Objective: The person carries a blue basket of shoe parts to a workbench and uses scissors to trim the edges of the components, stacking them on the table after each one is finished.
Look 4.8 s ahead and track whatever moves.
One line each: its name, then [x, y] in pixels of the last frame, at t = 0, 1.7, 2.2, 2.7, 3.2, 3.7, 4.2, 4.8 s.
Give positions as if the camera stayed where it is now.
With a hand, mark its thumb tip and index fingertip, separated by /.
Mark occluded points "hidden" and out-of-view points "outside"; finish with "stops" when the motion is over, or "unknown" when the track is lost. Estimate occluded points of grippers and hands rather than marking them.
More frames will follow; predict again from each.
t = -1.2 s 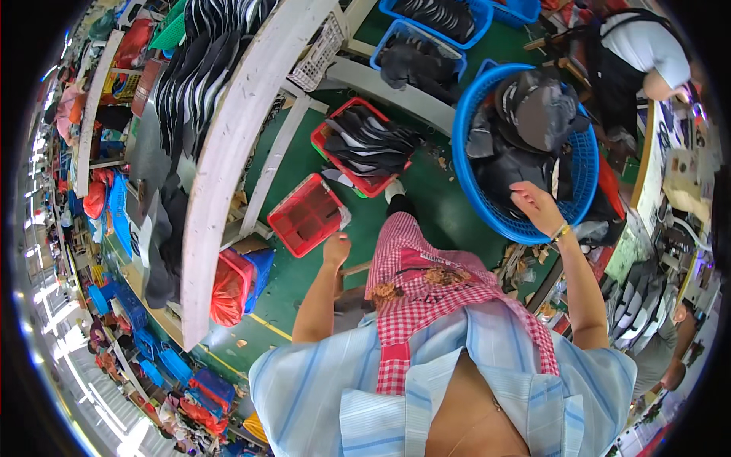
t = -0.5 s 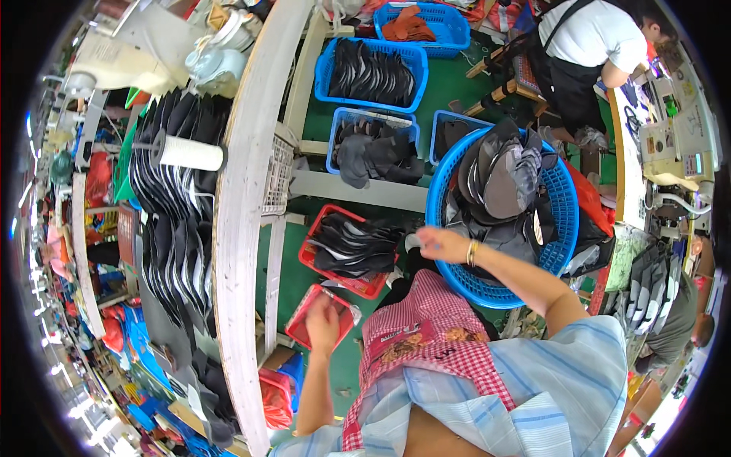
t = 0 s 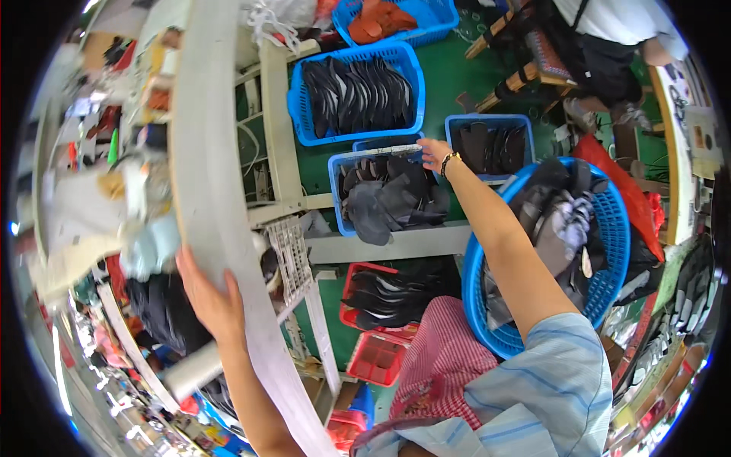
blue rectangular basket of black shoe parts: [356, 95] [541, 174] [629, 409] hidden hidden [663, 365] [638, 333] [670, 364]
left hand: [219, 277]/[180, 254] [265, 287]/[246, 237] outside/[489, 424] unknown
right hand: [413, 142]/[419, 145] [602, 245]/[599, 249] [619, 445]/[620, 442] unknown

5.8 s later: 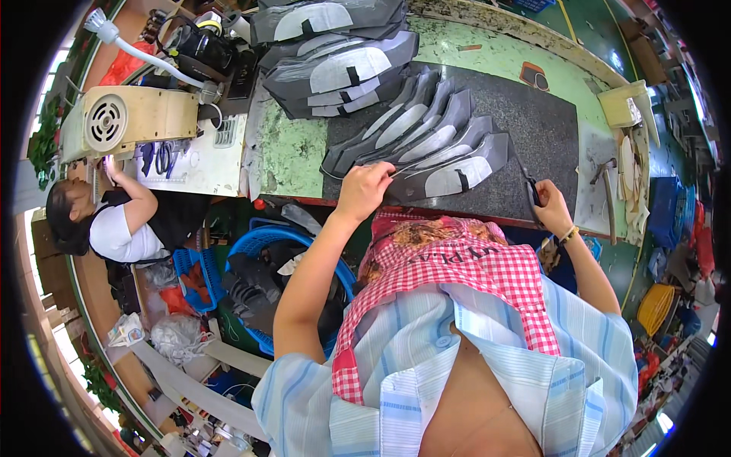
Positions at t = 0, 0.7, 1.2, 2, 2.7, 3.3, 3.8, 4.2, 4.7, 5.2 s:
black-handled scissors: [530, 190] [428, 191] [470, 141] [456, 95] [448, 114] [416, 79] [402, 161] [428, 83] [394, 84] [413, 149]
thin white reinforcing tape: [394, 174] [377, 167] [432, 183] [390, 151] [372, 165] [377, 150] [352, 162] [384, 133] [372, 153] [296, 144]
left hand: [393, 182]/[392, 167] [381, 172]/[373, 161] [433, 184]/[426, 178] [384, 155]/[371, 153] [420, 162]/[410, 155] [380, 153]/[367, 154] [354, 166]/[348, 158] [374, 139]/[366, 127] [366, 155]/[356, 150] [343, 160]/[328, 149]
right hand: [525, 202]/[538, 192] [429, 186]/[444, 220] [441, 180]/[455, 166] [455, 116]/[467, 111] [434, 152]/[445, 141] [433, 102]/[443, 87] [406, 161]/[432, 186] [416, 120]/[427, 105] [418, 97]/[417, 86] [407, 146]/[429, 176]

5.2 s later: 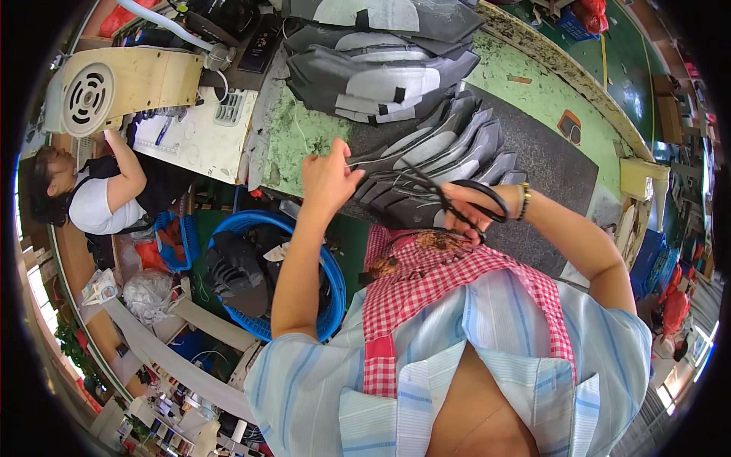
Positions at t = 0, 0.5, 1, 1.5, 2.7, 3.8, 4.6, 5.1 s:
black-handled scissors: [445, 194] [468, 191] [453, 131] [428, 99] [437, 111] [455, 55] [383, 111] [365, 78]
thin white reinforcing tape: [311, 143] [281, 233] [417, 170] [378, 156] [377, 152] [353, 85] [321, 85] [299, 114]
left hand: [360, 171]/[346, 156] [302, 291]/[302, 287] [413, 179]/[400, 171] [371, 157]/[362, 155] [367, 161]/[359, 149] [348, 85]/[342, 76] [322, 91]/[313, 77] [277, 120]/[277, 100]
right hand: [440, 188]/[449, 216] [465, 196]/[479, 221] [426, 172]/[441, 158] [440, 111]/[445, 100] [395, 155]/[414, 137] [449, 76]/[466, 69] [372, 114]/[385, 150] [336, 112]/[360, 98]

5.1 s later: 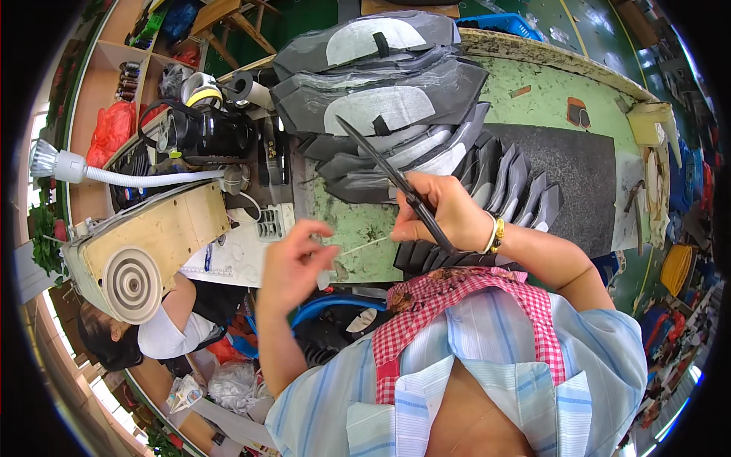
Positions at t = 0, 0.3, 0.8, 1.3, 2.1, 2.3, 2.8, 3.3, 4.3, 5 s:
black-handled scissors: [405, 192] [461, 100] [429, 101] [424, 197] [397, 184] [438, 151] [451, 89] [448, 59] [353, 132] [464, 107]
thin white reinforcing tape: [361, 246] [376, 178] [371, 170] [342, 168] [331, 175] [321, 198] [394, 159] [380, 118] [297, 102] [321, 112]
gray shoe upper with white patch: [380, 109] [380, 109] [380, 109] [380, 109] [380, 109] [380, 109] [380, 109] [380, 109] [380, 109] [376, 163]
left hand: [339, 252]/[331, 235] [365, 185]/[352, 172] [372, 174]/[359, 167] [331, 172]/[320, 166] [333, 180]/[327, 176] [382, 218]/[372, 215] [382, 167]/[371, 147] [354, 123]/[345, 110] [294, 105]/[286, 99] [317, 109]/[311, 96]
right hand: [396, 237]/[408, 212] [449, 138]/[461, 119] [444, 120]/[454, 105] [427, 179]/[438, 233] [398, 182]/[423, 216] [413, 218]/[426, 190] [410, 157]/[435, 129] [413, 103]/[433, 86] [357, 113]/[369, 173] [445, 152]/[461, 132]

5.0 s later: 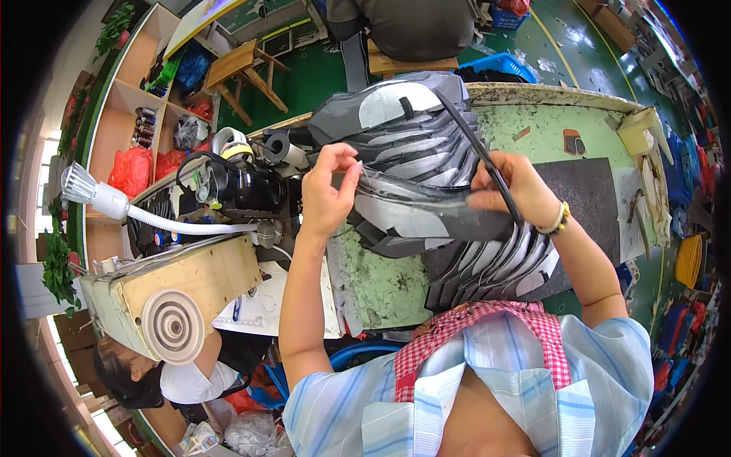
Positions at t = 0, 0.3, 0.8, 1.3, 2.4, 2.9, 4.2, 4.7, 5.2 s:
black-handled scissors: [485, 160] [492, 151] [449, 144] [449, 171] [551, 196] [582, 146] [568, 263] [553, 236] [546, 187]
thin white reinforcing tape: [363, 169] [390, 179] [386, 208] hidden hidden hidden hidden [346, 223] [325, 207]
gray shoe upper with white patch: [413, 214] [409, 202] [401, 199] [420, 243] [516, 256] [539, 242] [527, 310] [499, 289] [499, 289]
left hand: [359, 166]/[354, 154] [379, 186]/[374, 179] [382, 211]/[370, 193] [408, 276]/[399, 230] [521, 319]/[529, 310] [530, 321]/[545, 315] [486, 266]/[486, 245] [349, 232]/[343, 226] [312, 215]/[320, 206]
right hand: [473, 200]/[484, 181] [482, 188]/[498, 169] [445, 185]/[472, 167] [454, 218]/[463, 204] [563, 208]/[570, 191] [573, 178]/[576, 161] [574, 283]/[571, 264] [541, 248]/[552, 242] [528, 211]/[536, 206]

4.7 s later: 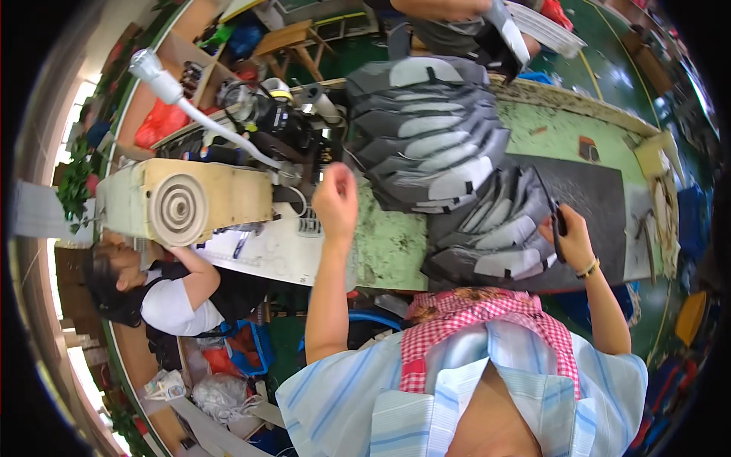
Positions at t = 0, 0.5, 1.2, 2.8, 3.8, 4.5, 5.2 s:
black-handled scissors: [553, 215] [543, 157] [515, 224] [498, 257] [474, 125] [481, 88] [462, 50]
thin white reinforcing tape: [356, 171] [341, 164] [407, 301] [449, 253] [393, 148] [443, 133] [398, 88]
left hand: [358, 180]/[353, 173] [328, 169]/[337, 162] [399, 301]/[397, 288] [446, 260]/[442, 254] [384, 153]/[371, 151] [436, 141]/[431, 132] [389, 91]/[378, 89]
right hand: [540, 226]/[551, 222] [525, 177]/[534, 174] [504, 261]/[512, 251] [497, 270]/[504, 286] [473, 137]/[486, 154] [450, 137]/[461, 121] [474, 70]/[484, 63]

